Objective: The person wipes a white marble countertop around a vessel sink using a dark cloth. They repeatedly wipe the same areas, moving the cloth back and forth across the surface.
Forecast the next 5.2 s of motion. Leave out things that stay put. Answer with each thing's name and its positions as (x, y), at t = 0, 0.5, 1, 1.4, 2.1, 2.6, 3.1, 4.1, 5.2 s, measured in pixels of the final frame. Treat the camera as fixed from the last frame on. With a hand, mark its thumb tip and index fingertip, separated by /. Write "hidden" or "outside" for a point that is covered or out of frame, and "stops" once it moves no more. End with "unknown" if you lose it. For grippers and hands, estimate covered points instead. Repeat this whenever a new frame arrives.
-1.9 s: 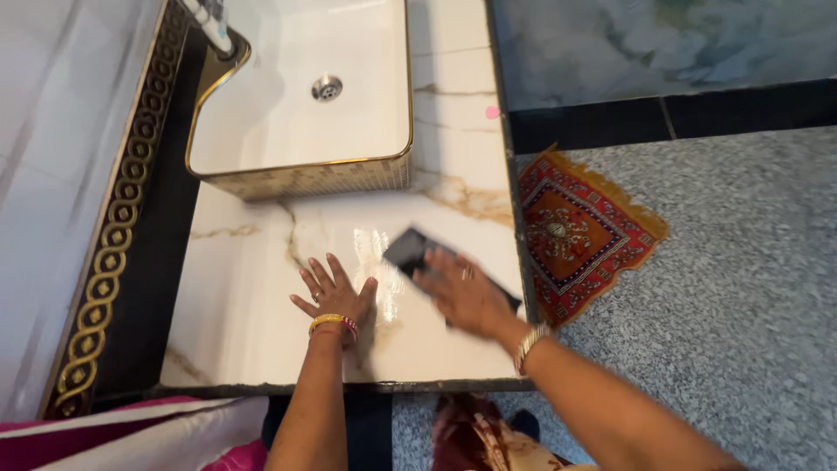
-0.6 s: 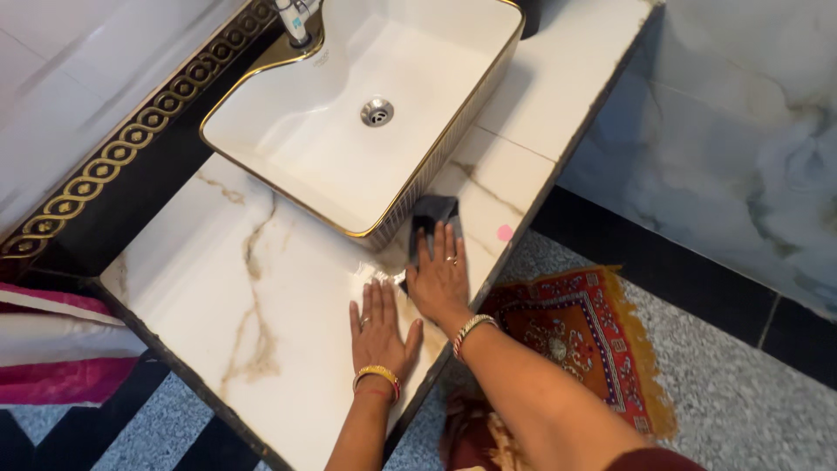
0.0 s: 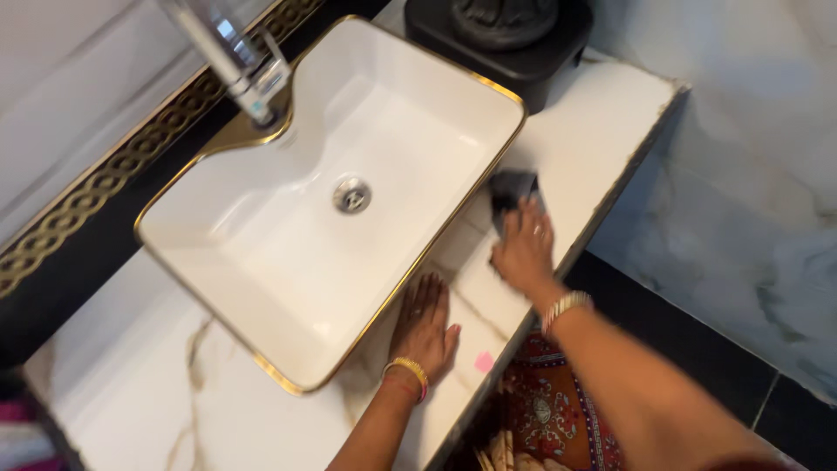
dark grey-black cloth: (515, 207) (565, 141) (581, 76) (551, 98) (493, 134) (598, 74) (476, 233) (489, 205) (409, 294)
left hand: (456, 328)/(441, 283) (515, 221)/(487, 183) (532, 210)/(500, 172) (532, 207)/(500, 167) (515, 207)/(490, 177) (523, 202)/(504, 174) (403, 359)/(373, 355) (424, 402)/(338, 398) (428, 390)/(357, 366)
right hand: (493, 249)/(508, 215) (535, 159)/(556, 137) (559, 92)/(576, 65) (539, 111)/(537, 110) (511, 175)/(507, 154) (593, 97)/(591, 71) (493, 256)/(466, 249) (514, 210)/(495, 209) (443, 291)/(432, 286)

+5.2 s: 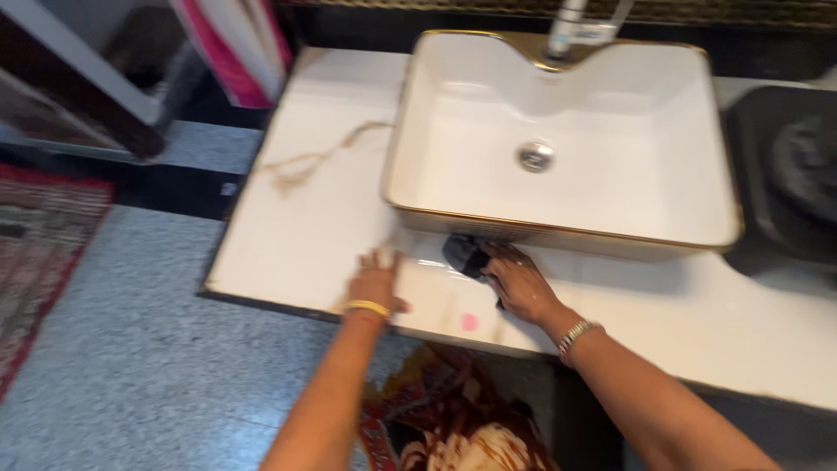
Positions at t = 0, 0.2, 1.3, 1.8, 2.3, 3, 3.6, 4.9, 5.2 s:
dark grey-black cloth: (472, 259) (405, 248) (268, 258) (363, 192) (330, 234) (389, 128) (317, 222) (313, 195) (315, 196)
left hand: (407, 313)/(397, 249) (407, 307)/(398, 264) (257, 221)/(262, 205) (220, 200)/(233, 185) (230, 186)/(248, 174) (282, 112)/(305, 100) (276, 116)/(333, 103) (279, 118)/(337, 101) (283, 117)/(342, 103)
right hand: (491, 285)/(489, 275) (423, 267)/(423, 258) (273, 266)/(270, 261) (341, 204)/(364, 197) (298, 218)/(334, 226) (364, 115)/(397, 123) (315, 197)/(322, 219) (314, 201)/(340, 209) (312, 179)/(333, 179)

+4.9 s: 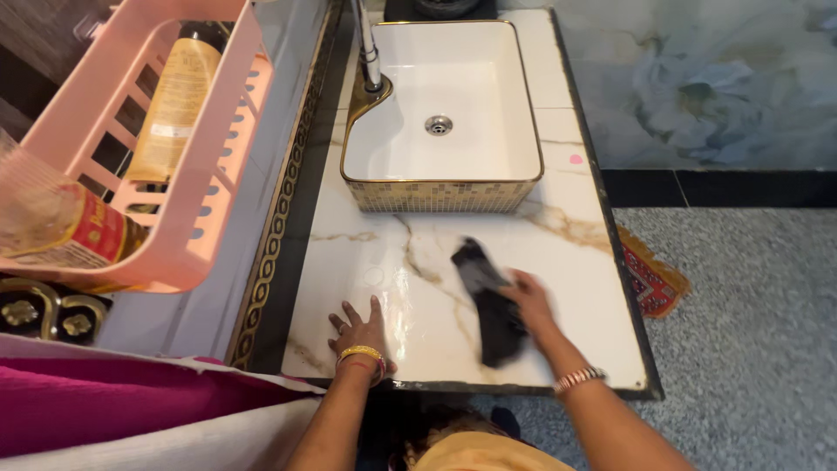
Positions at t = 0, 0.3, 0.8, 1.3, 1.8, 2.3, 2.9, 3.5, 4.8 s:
dark grey-black cloth: (489, 304) (499, 288) (555, 281) (451, 293) (363, 273) (477, 269) (337, 261) (508, 270) (334, 293)
left hand: (393, 372)/(372, 295) (388, 372)/(371, 292) (388, 370)/(372, 288) (439, 290)/(416, 270) (399, 274)/(373, 248) (512, 273)/(505, 243) (357, 252)/(345, 230) (528, 281)/(536, 250) (353, 301)/(343, 266)
right hand: (504, 287)/(504, 266) (474, 303)/(479, 270) (527, 296)/(537, 263) (459, 287)/(464, 281) (551, 278)/(568, 259) (548, 279)/(563, 259) (550, 283)/(564, 267) (549, 284)/(562, 262) (562, 275)/(576, 259)

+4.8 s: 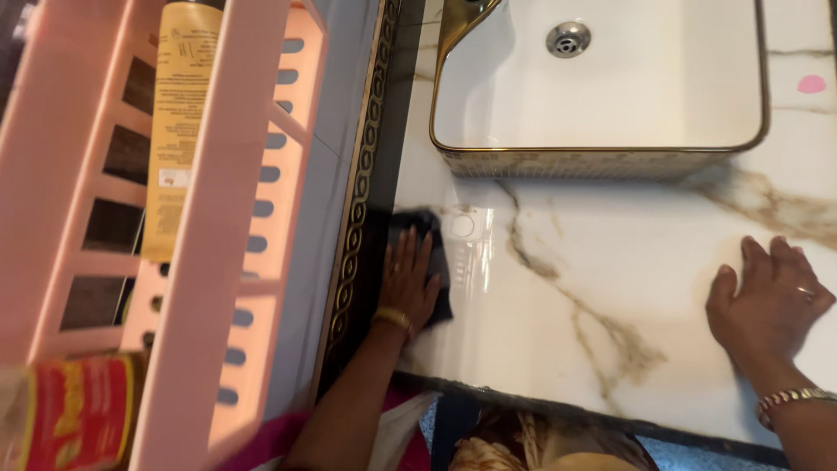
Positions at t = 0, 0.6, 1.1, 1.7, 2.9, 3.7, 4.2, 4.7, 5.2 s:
dark grey-black cloth: (416, 266) (561, 318) (684, 350) (423, 331) (786, 332) (777, 165) (772, 322) (779, 345) (767, 212)
left hand: (437, 277)/(427, 234) (597, 349)/(581, 294) (741, 417)/(718, 329) (463, 350)/(430, 298) outside outside/(815, 140) (819, 406)/(812, 302) outside/(823, 328) (826, 287)/(806, 185)
right hand: (725, 274)/(753, 253) (730, 338)/(734, 313) (807, 404)/(799, 390) (801, 400)/(798, 395) outside outside outside outside outside

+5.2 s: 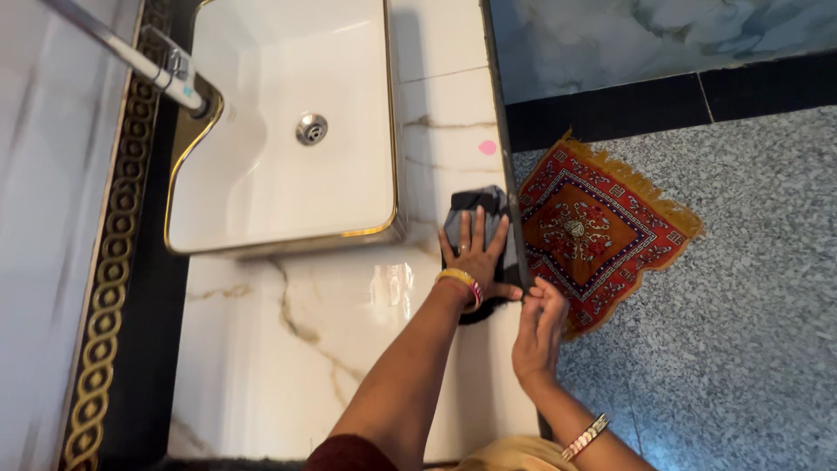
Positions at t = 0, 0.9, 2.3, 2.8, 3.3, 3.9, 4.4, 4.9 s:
dark grey-black cloth: (477, 245) (479, 296) (486, 339) (480, 240) (457, 157) (462, 154) (474, 279) (482, 357)
left hand: (522, 304)/(503, 219) (524, 353)/(507, 274) (529, 377)/(515, 312) (519, 266)/(503, 213) (504, 153)/(458, 124) (507, 155)/(469, 124) (520, 304)/(491, 251) (532, 402)/(505, 333)
right hand: (533, 302)/(539, 284) (598, 319)/(589, 299) (573, 314)/(550, 292) (549, 275)/(529, 275) (535, 227)/(520, 229) (536, 232)/(520, 235) (615, 285)/(575, 280) (620, 337)/(577, 328)

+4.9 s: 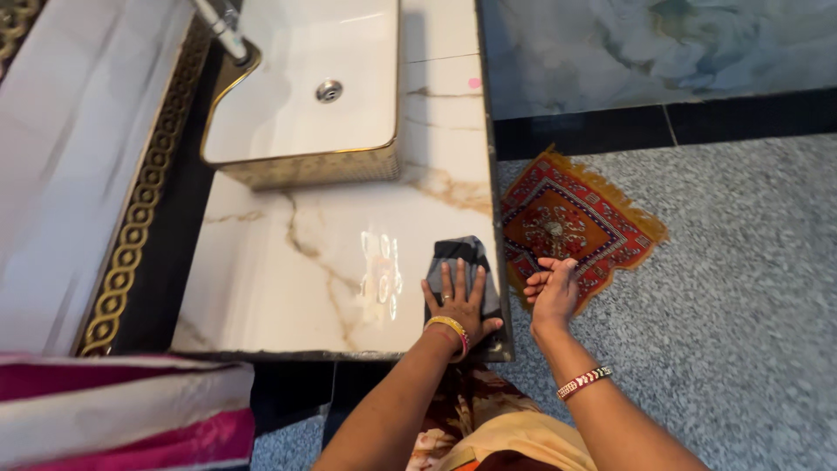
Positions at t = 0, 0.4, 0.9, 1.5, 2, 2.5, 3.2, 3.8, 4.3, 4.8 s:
dark grey-black cloth: (460, 285) (464, 282) (432, 286) (240, 290) (227, 291) (299, 273) (295, 267) (227, 255) (274, 237) (404, 236)
left hand: (503, 320)/(480, 266) (510, 325)/(485, 266) (464, 334)/(450, 269) (266, 332)/(260, 270) (264, 312)/(232, 267) (343, 275)/(308, 241) (324, 266)/(302, 238) (248, 239)/(218, 227) (302, 216)/(265, 210) (440, 228)/(419, 198)
right hand: (574, 259)/(541, 262) (562, 255)/(530, 258) (568, 297)/(536, 295) (476, 319)/(455, 316) (444, 287)/(427, 292) (428, 282)/(448, 249) (429, 275)/(446, 242) (391, 243)/(420, 213) (389, 249)/(417, 209) (450, 224)/(455, 216)

